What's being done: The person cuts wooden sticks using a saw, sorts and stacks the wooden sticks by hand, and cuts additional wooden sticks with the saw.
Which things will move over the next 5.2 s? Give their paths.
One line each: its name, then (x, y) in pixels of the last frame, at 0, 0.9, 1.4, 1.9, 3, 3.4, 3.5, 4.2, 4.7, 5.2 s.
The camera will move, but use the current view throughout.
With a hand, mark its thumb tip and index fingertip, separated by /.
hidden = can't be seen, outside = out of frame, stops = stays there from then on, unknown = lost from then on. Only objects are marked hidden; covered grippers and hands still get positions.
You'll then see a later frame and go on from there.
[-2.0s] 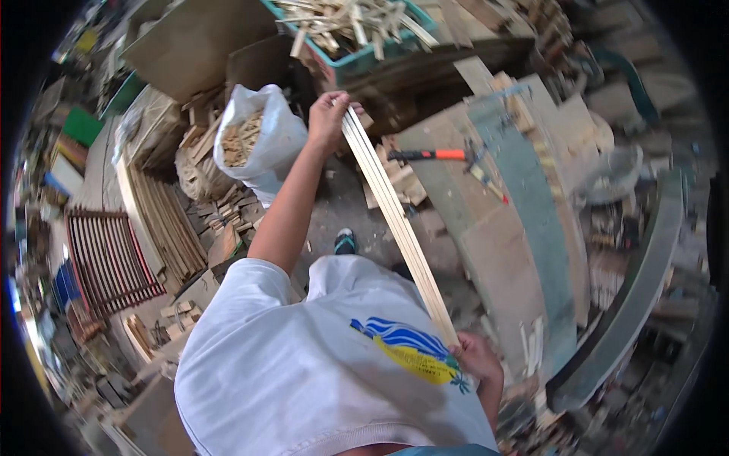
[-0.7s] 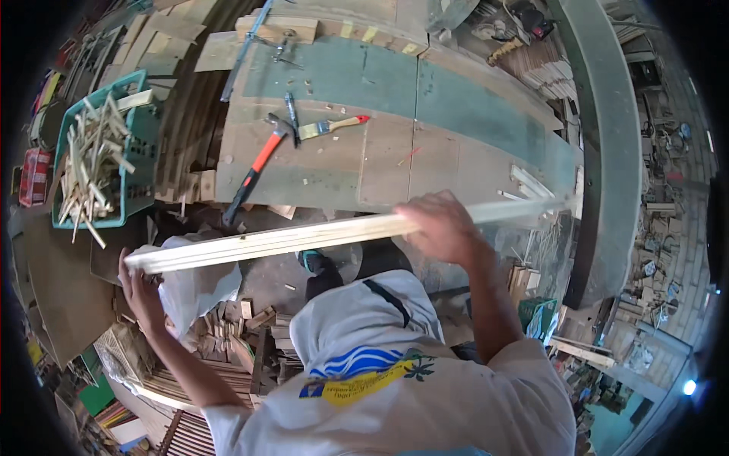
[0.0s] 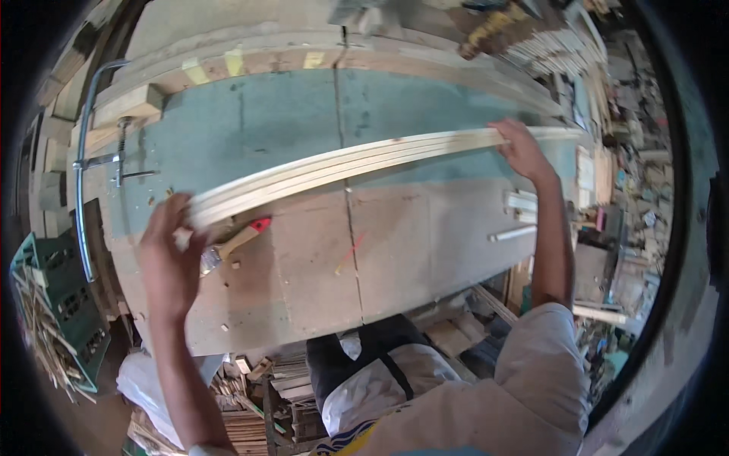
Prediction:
bundle of long wooden sticks: (382, 154) (401, 108) (406, 109) (438, 92) (477, 96) (498, 101) (501, 100) (359, 76) (399, 79) (439, 85)
radial saw with guard and handle: (382, 11) (382, 11) (382, 11) (382, 11) (382, 11) outside outside outside (441, 26) outside
left hand: (199, 232)/(189, 195) (305, 136)/(280, 100) (297, 131)/(294, 108) (333, 94)/(334, 81) (376, 96)/(370, 75) (500, 64)/(476, 43) (501, 69)/(477, 51) (508, 156)/(498, 146) (507, 186)/(503, 178) (490, 106)/(480, 95)
right hand: (504, 148)/(493, 125) (460, 124)/(469, 96) (466, 120)/(464, 99) (481, 110)/(482, 94) (424, 98)/(442, 84) (424, 102)/(448, 80) (425, 99)/(448, 79) (454, 144)/(470, 127) (463, 164)/(475, 148) (452, 132)/(463, 119)

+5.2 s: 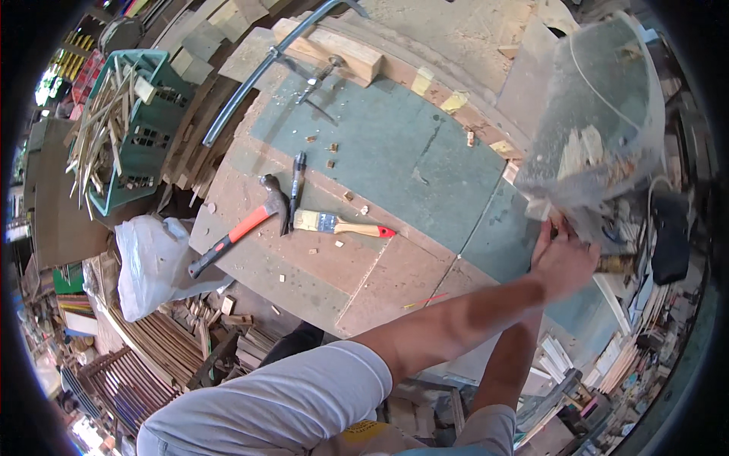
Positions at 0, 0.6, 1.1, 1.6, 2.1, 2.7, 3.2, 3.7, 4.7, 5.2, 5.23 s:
bundle of long wooden sticks: (555, 214) (566, 233) (575, 244) (552, 232) (499, 178) (491, 166) (498, 169) (509, 177) (496, 163) (528, 189) (530, 191)
radial saw with guard and handle: (598, 120) (580, 116) (580, 116) (580, 116) (580, 116) (580, 116) (580, 116) (580, 116) (586, 161) (583, 182) (582, 177)
left hand: (582, 256)/(581, 244) (473, 167)/(470, 155) (493, 186)/(501, 166) (485, 183)/(490, 163) (400, 122)/(407, 101) (434, 135)/(442, 120) (439, 130)/(443, 119) (462, 147)/(462, 138) (464, 146)/(466, 142) stops
right hand: (542, 257)/(554, 251) (541, 216)/(557, 214) (547, 227)/(559, 216) (546, 234)/(555, 220) (558, 242)/(562, 225) (550, 227)/(556, 208) (548, 221)/(554, 210) (562, 218)/(564, 214) (613, 318)/(596, 281) (597, 346)/(584, 306) (599, 342)/(585, 302)

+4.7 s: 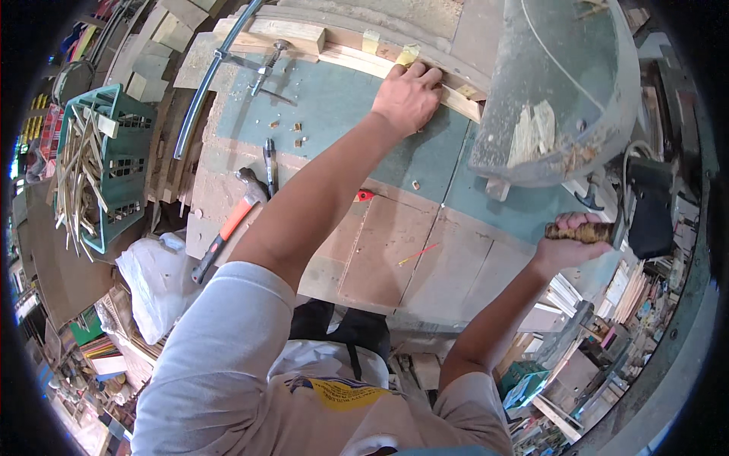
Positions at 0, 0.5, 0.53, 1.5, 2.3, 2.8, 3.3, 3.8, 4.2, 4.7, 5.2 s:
bundle of long wooden sticks: (469, 109) (506, 131) (508, 133) (574, 185) (558, 179) (555, 174) (550, 174) (482, 124) (466, 110) (465, 109) (473, 113)
radial saw with guard and handle: (558, 97) (560, 119) (559, 115) (556, 22) stops
bundle of short cut sticks: hidden (400, 75) (400, 74) (391, 149) (486, 261) stops
left hand: (433, 98)/(435, 94) (434, 98)/(437, 93) (434, 98)/(437, 93) (404, 159)/(420, 141) (478, 200)/(487, 186) (520, 162)/(521, 147) (524, 161)/(521, 147) (419, 105)/(423, 91) (391, 89)/(393, 73) (392, 88)/(394, 70) (433, 102)/(435, 93)
right hand: (612, 253)/(589, 216) (599, 282)/(580, 242) (601, 278)/(582, 238) (442, 179)/(457, 150) (568, 214)/(576, 201) (579, 202)/(583, 189) (579, 202)/(582, 190) (562, 189)/(563, 173) (549, 179)/(550, 162) (532, 165)/(545, 155) (528, 161)/(539, 150)

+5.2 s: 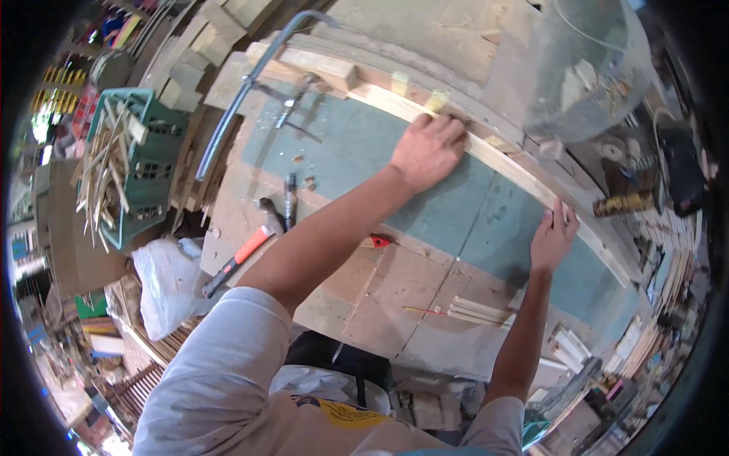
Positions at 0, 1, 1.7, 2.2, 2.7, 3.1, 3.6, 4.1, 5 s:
bundle of long wooden sticks: (496, 161) (468, 181) (481, 185) (492, 176) (507, 168) (495, 158) hidden hidden (579, 221)
radial saw with guard and handle: (590, 71) (590, 71) (590, 71) (590, 71) (581, 97) (585, 131) (581, 176) (586, 160) (588, 82)
bundle of short cut sticks: hidden hidden hidden hidden hidden hidden (426, 119) (428, 115) (433, 259)
left hand: (455, 149)/(458, 139) (440, 146)/(451, 133) (447, 156)/(456, 144) (457, 153)/(458, 144) (453, 148)/(458, 138) (459, 145)/(455, 141) (460, 144)/(456, 139) (458, 146)/(457, 137) (469, 276)/(478, 263)
right hand: (548, 212)/(560, 200) (616, 280)/(612, 279) (621, 281)/(619, 281) (616, 268)/(617, 268) (653, 208)/(631, 180) (641, 271)/(624, 234) (608, 335)/(601, 293) (614, 322)/(604, 276) (485, 283)/(498, 264)

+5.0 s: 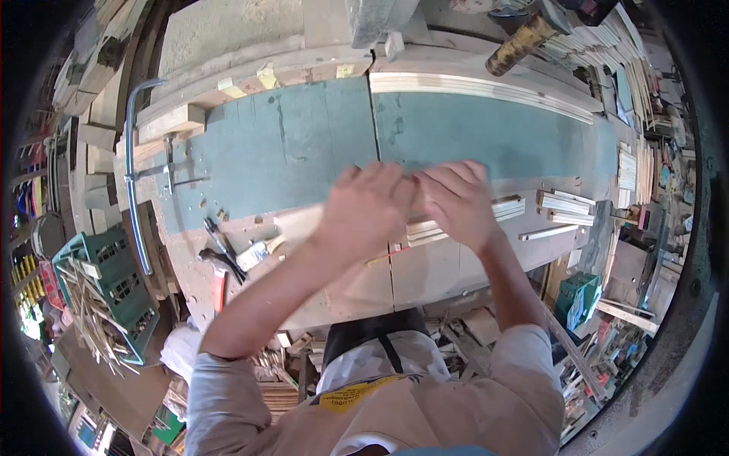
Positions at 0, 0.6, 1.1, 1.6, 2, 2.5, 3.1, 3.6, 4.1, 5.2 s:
bundle of long wooden sticks: (484, 88) (487, 91) (449, 87) (344, 87) (345, 84) (372, 86) (368, 87) (356, 84) (357, 83) (350, 84)
radial saw with guard and handle: (382, 18) (382, 18) (382, 18) (382, 18) (382, 18) (382, 18) (382, 18) (382, 18) (382, 18) outside
bundle of short cut sticks: (364, 207) (457, 242) stops
left hand: (398, 207)/(398, 190) (451, 105)/(449, 96) (425, 101)/(420, 94) (300, 109)/(297, 94) (284, 113)/(282, 96) (280, 108)/(281, 91) (283, 106)/(282, 92) (296, 110)/(293, 92) (304, 107)/(304, 90) (308, 102)/(309, 90)
right hand: (423, 203)/(422, 178) (549, 127)/(554, 111) (543, 108)/(542, 96) (478, 94)/(475, 79) (495, 90)/(498, 83) (543, 106)/(542, 102) (538, 107)/(541, 98) (523, 98)/(534, 91) (470, 93)/(494, 81) (580, 108)/(537, 86)

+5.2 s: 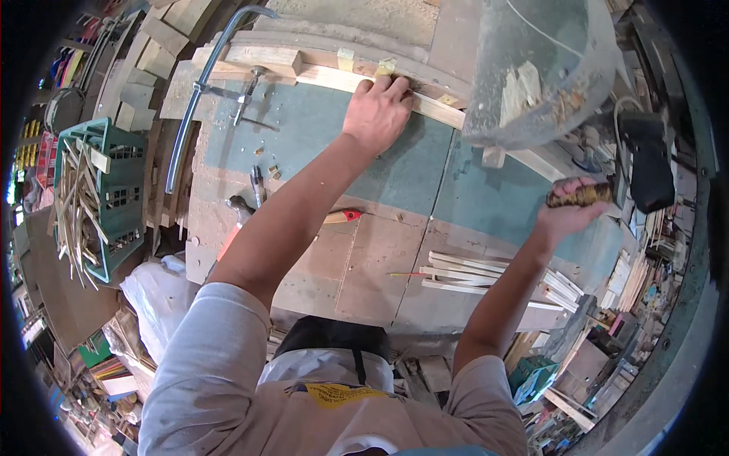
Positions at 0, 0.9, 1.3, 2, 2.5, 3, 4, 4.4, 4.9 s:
bundle of long wooden sticks: (444, 114) (505, 146) (531, 163) (509, 156) (495, 147) (406, 103) stops
radial saw with guard and handle: (541, 71) (538, 114) (539, 88) (533, 36) stops
bundle of short cut sticks: hidden (384, 87) (380, 99) (440, 249) stops
left hand: (400, 110)/(404, 101) (399, 110)/(403, 103) (392, 108)/(402, 94) (482, 242)/(484, 233) (483, 155)/(481, 148) (378, 112)/(383, 95) (382, 109)/(389, 96) (387, 107)/(391, 93) (387, 105)/(392, 92)
right hand: (609, 209)/(583, 180) (591, 266)/(568, 230) (613, 181)/(583, 156) (570, 197)/(579, 191) (554, 188)/(562, 179) (502, 155)/(509, 144) (504, 159)/(509, 140) (485, 147)/(497, 132) (493, 154)/(510, 143)

